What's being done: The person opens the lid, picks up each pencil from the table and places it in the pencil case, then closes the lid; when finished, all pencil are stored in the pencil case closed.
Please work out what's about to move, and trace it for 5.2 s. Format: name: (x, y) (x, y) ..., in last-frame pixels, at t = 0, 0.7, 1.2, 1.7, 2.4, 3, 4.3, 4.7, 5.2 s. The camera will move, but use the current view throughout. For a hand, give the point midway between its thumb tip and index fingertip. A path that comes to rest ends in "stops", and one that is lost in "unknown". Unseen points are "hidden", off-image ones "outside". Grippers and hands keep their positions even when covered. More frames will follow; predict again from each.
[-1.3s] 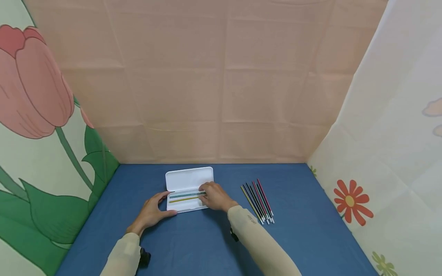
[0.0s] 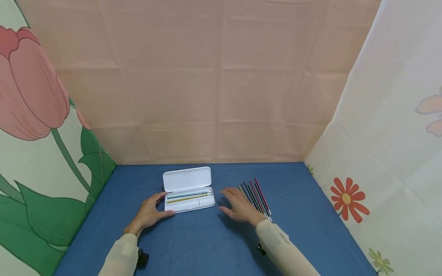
yellow pencil: (249, 204) (249, 204) (249, 204) (249, 204) (245, 206) (240, 211) (223, 200) (212, 197) (201, 194)
right hand: (217, 200) (234, 204) (243, 205) (243, 206) (244, 210) (244, 215) (228, 204) (217, 200) (207, 195)

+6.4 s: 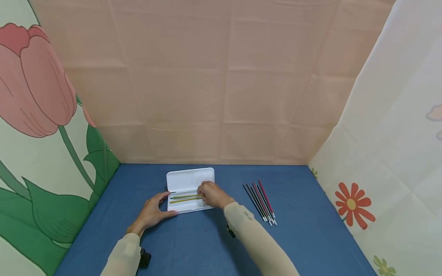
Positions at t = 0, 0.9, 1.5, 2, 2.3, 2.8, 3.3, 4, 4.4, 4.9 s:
right hand: (198, 195) (194, 195) (192, 197) (200, 198) (207, 198) (223, 200) (237, 202) (248, 205) (250, 206) (251, 210)

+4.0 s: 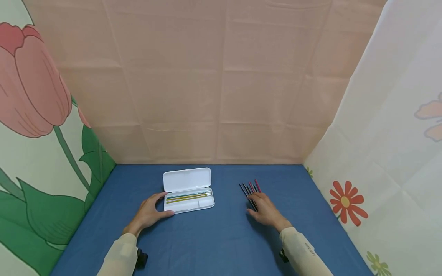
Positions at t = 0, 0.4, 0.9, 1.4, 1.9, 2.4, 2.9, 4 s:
dark navy pencil: (251, 202) (251, 202) (248, 204) (243, 206) (239, 206) (240, 204) (238, 201) (210, 194)
right hand: (245, 204) (246, 205) (247, 209) (246, 211) (245, 212) (245, 209) (243, 205) (217, 196)

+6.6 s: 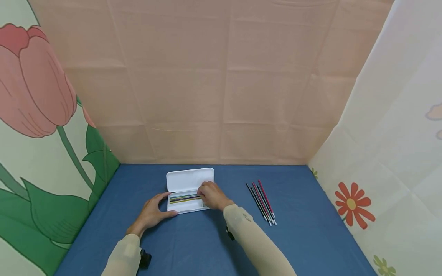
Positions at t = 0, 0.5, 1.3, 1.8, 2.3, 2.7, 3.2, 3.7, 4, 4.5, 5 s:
dark green pencil: (256, 202) (256, 202) (256, 202) (256, 202) (256, 202) (256, 202) (256, 202) (256, 202) (252, 204) (245, 206) (245, 207)
right hand: (196, 195) (195, 195) (204, 197) (219, 200) (235, 202) (247, 203) (252, 205) (252, 207) (251, 209) stops

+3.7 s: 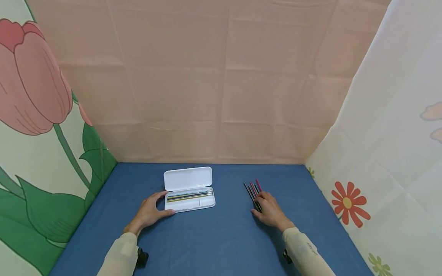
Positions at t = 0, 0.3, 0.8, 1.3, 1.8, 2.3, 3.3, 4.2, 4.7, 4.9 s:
dark green pencil: (254, 202) (250, 203) (243, 205) (243, 206) (243, 200) (237, 197) (207, 193) (189, 193) (187, 195) (187, 196)
right hand: (250, 206) (249, 208) (248, 211) (247, 211) (248, 206) (241, 202) (213, 195) (199, 192) (194, 194) (194, 193)

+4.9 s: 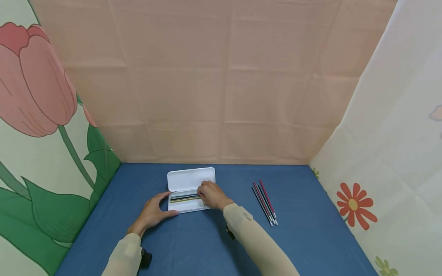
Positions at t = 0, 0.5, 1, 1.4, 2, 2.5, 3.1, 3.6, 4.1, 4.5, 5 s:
dark teal pencil: (262, 206) (262, 206) (262, 206) (262, 206) (262, 206) (262, 206) (262, 206) (262, 206) (259, 208) (256, 209) (251, 209)
right hand: (197, 194) (196, 195) (195, 195) (200, 196) (218, 198) (236, 201) (250, 204) (253, 205) (253, 207) (253, 208) (251, 211)

